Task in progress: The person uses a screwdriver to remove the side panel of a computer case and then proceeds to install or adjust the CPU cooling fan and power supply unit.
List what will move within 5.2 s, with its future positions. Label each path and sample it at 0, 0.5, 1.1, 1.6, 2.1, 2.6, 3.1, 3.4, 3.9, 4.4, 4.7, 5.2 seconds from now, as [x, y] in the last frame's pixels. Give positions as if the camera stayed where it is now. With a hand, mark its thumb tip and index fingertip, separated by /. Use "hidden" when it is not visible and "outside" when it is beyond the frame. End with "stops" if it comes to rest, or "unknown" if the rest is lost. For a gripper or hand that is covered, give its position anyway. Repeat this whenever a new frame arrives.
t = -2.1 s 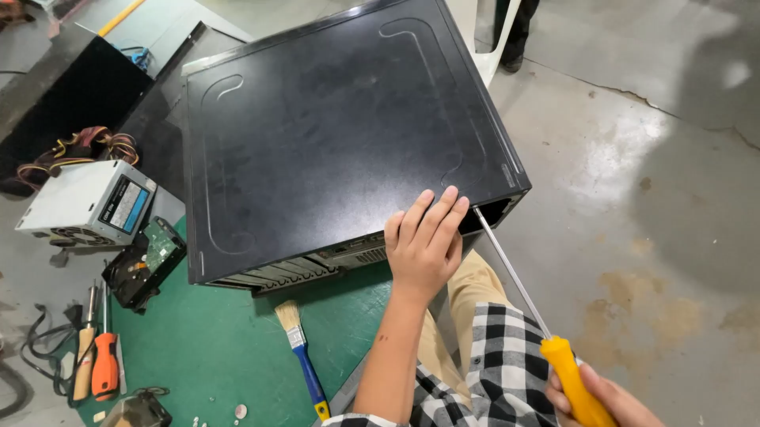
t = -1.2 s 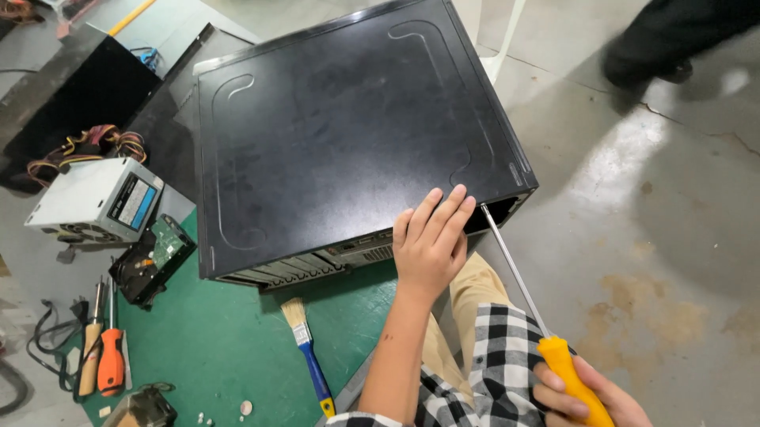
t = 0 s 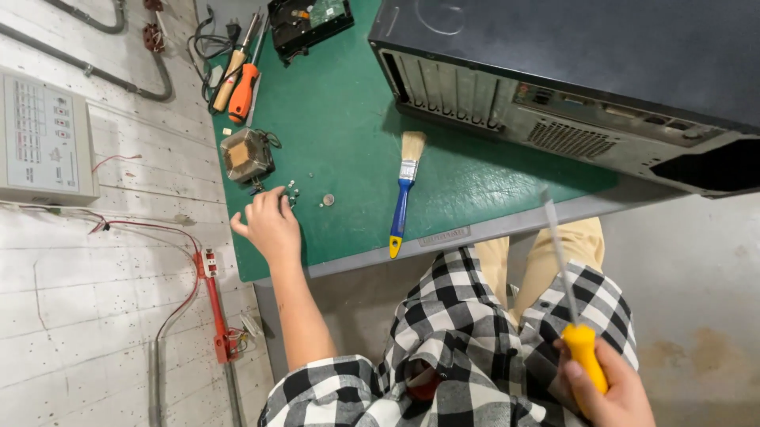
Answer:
yellow-handled screwdriver: [578, 337] [634, 317] [627, 302] [617, 303] [541, 345] [547, 342] [538, 337] [533, 336] [534, 344] [526, 346] [539, 334] [541, 331]
small silver screw: hidden hidden hidden hidden hidden [449, 249] [445, 241] [441, 247] [435, 257] [428, 266] [461, 225] [465, 218]
left hand: [282, 198]/[285, 190] [268, 198]/[272, 188] [281, 212]/[286, 206] [286, 213]/[287, 212] [431, 228]/[428, 223] [445, 240]/[442, 245] [440, 230]/[438, 235] [438, 228]/[432, 234] [429, 247]/[417, 249] [413, 268]/[416, 250] [297, 199]/[296, 187] [289, 183]/[293, 186]
right hand: [568, 357]/[558, 344] [624, 341]/[604, 329] [611, 319]/[601, 312] [600, 323]/[588, 317] [542, 370]/[541, 351] [542, 361]/[543, 351] [535, 358]/[533, 350] [532, 357]/[531, 350] [531, 366]/[533, 351] [528, 371]/[533, 349] [537, 357]/[543, 343] [537, 354]/[545, 341]

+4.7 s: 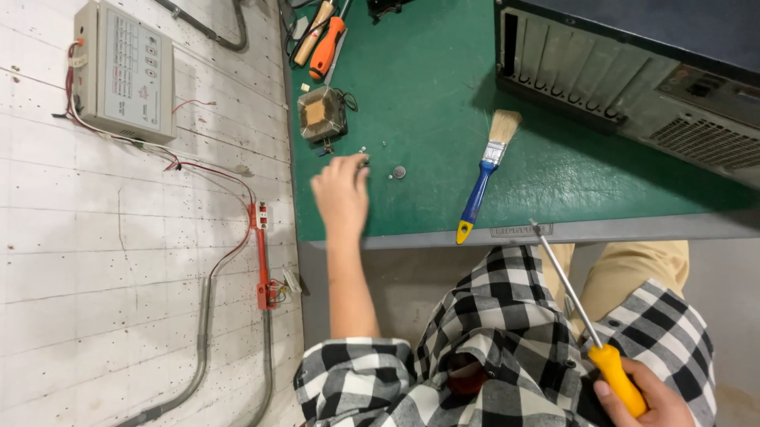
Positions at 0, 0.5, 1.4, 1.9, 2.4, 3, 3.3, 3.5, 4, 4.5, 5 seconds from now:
small silver screw: [534, 225] [541, 218] [541, 215] [546, 213] [548, 212] [562, 212] [544, 212] [545, 213] [546, 211] [549, 211] [552, 210]
left hand: [370, 172]/[370, 160] [362, 153]/[365, 157] [377, 157]/[376, 156] [359, 145]/[363, 148] [340, 147]/[347, 143] [349, 152]/[352, 143] [346, 180]/[346, 175] [351, 175]/[352, 176] [361, 182]/[362, 180] [365, 183]/[366, 183] [356, 181]/[358, 179]

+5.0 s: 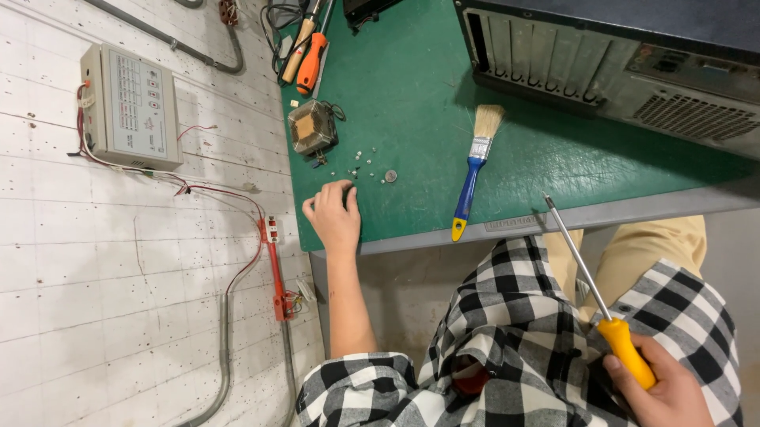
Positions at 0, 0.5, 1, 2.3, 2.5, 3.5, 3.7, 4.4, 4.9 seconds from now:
yellow-handled screwdriver: [614, 330] [592, 318] [586, 289] [536, 229] [536, 223] [499, 219] [505, 219] [494, 217] [486, 216]
small silver screw: [547, 198] [565, 163] [591, 111] [514, 49] [523, 37] stops
left hand: [350, 188]/[352, 186] [411, 160]/[403, 145] [596, 62]/[613, 18] [499, 8]/[498, 3] stops
right hand: [609, 354]/[612, 343] [584, 346]/[582, 324] [580, 313]/[555, 307] [530, 254]/[512, 250] [529, 248]/[512, 244] [515, 229]/[468, 218] [522, 232]/[473, 222] [501, 240]/[477, 243] [498, 251]/[459, 247]

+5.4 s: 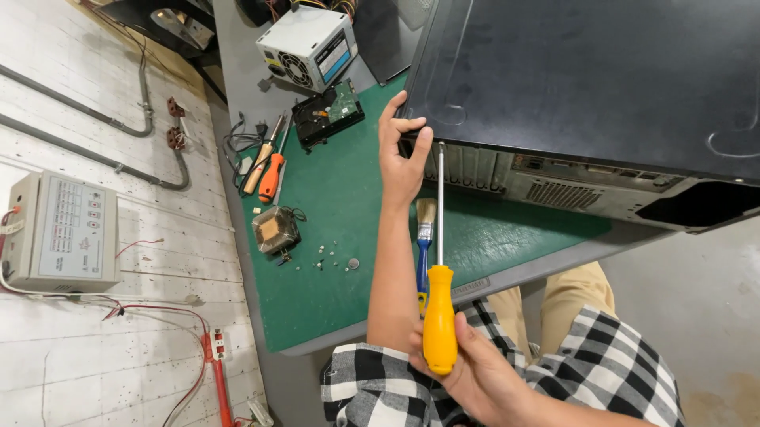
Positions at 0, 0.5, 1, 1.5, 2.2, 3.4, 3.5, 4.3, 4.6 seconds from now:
yellow-handled screwdriver: [439, 276] [443, 279] [441, 278] [449, 275] [444, 271] [447, 271] [451, 271] [461, 272] [463, 272]
left hand: [427, 129]/[425, 127] [428, 131]/[426, 128] [427, 131]/[426, 128] [426, 130]/[425, 128] [439, 138]/[429, 124] stops
right hand: [460, 313]/[425, 314] [444, 327]/[429, 323] [450, 324]/[431, 324] [458, 318]/[434, 321] [459, 317]/[425, 318] [466, 310]/[430, 309] [467, 308]/[435, 308] [470, 317]/[449, 315] [479, 309]/[446, 310]

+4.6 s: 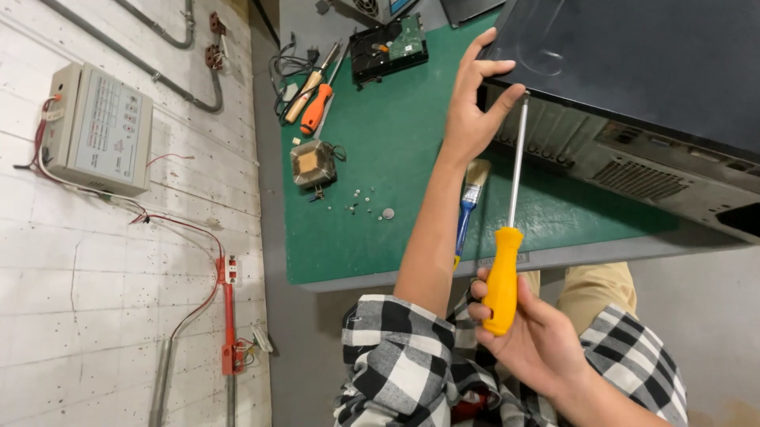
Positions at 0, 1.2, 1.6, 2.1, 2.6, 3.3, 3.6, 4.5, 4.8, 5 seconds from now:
yellow-handled screwdriver: [509, 238] [486, 238] [453, 220] [445, 206] [440, 209] [444, 206] [435, 196] [435, 194] [447, 197] [469, 211]
small silver screw: [526, 95] [517, 94] [516, 89] [525, 87] [511, 87] [517, 83] [516, 80] [521, 81] [527, 78] [528, 77]
left hand: [517, 91]/[514, 68] [470, 317]/[463, 318] [426, 301]/[419, 290] [410, 267]/[404, 241] [409, 238]/[411, 221] [432, 230]/[421, 215] [430, 219]/[404, 191] [423, 212]/[415, 195] [436, 216]/[425, 183] [450, 219]/[457, 211]
right hand: [519, 279]/[483, 273] [481, 290]/[457, 259] [577, 164]/[601, 115] [589, 156]/[628, 73] [586, 154]/[623, 74] [583, 153]/[621, 72] [580, 154]/[623, 69] [581, 159]/[623, 77] stops

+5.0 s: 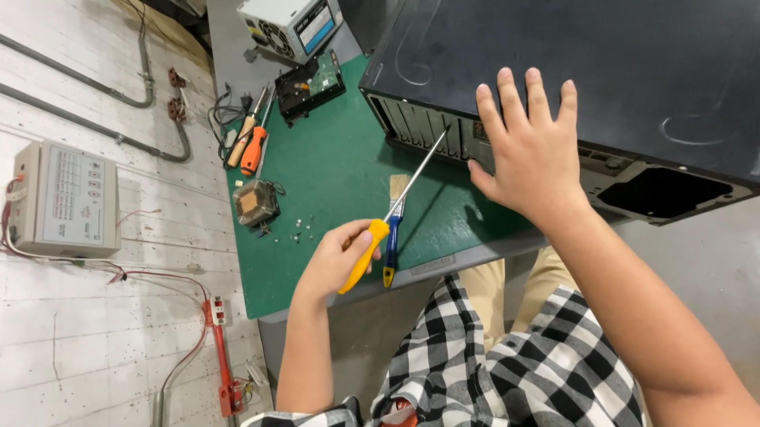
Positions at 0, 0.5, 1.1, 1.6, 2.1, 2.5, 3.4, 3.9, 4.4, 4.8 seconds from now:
yellow-handled screwdriver: [378, 229] [277, 291] [316, 249] [322, 192] [328, 163] [319, 159] stops
black computer case: [564, 83] [564, 83] [564, 83] [564, 83] [564, 83] [586, 37] outside outside outside outside
left hand: [368, 237]/[380, 228] [286, 302]/[271, 283] [325, 255]/[311, 239] [334, 195]/[313, 182] [344, 157]/[323, 149] outside/[397, 6] [387, 59]/[365, 66] [307, 36]/[335, 31] outside [372, 175]/[351, 133]
right hand: [470, 163]/[482, 88] [469, 162]/[485, 88] [457, 128]/[459, 79] [453, 147]/[463, 89] outside outside outside outside outside outside

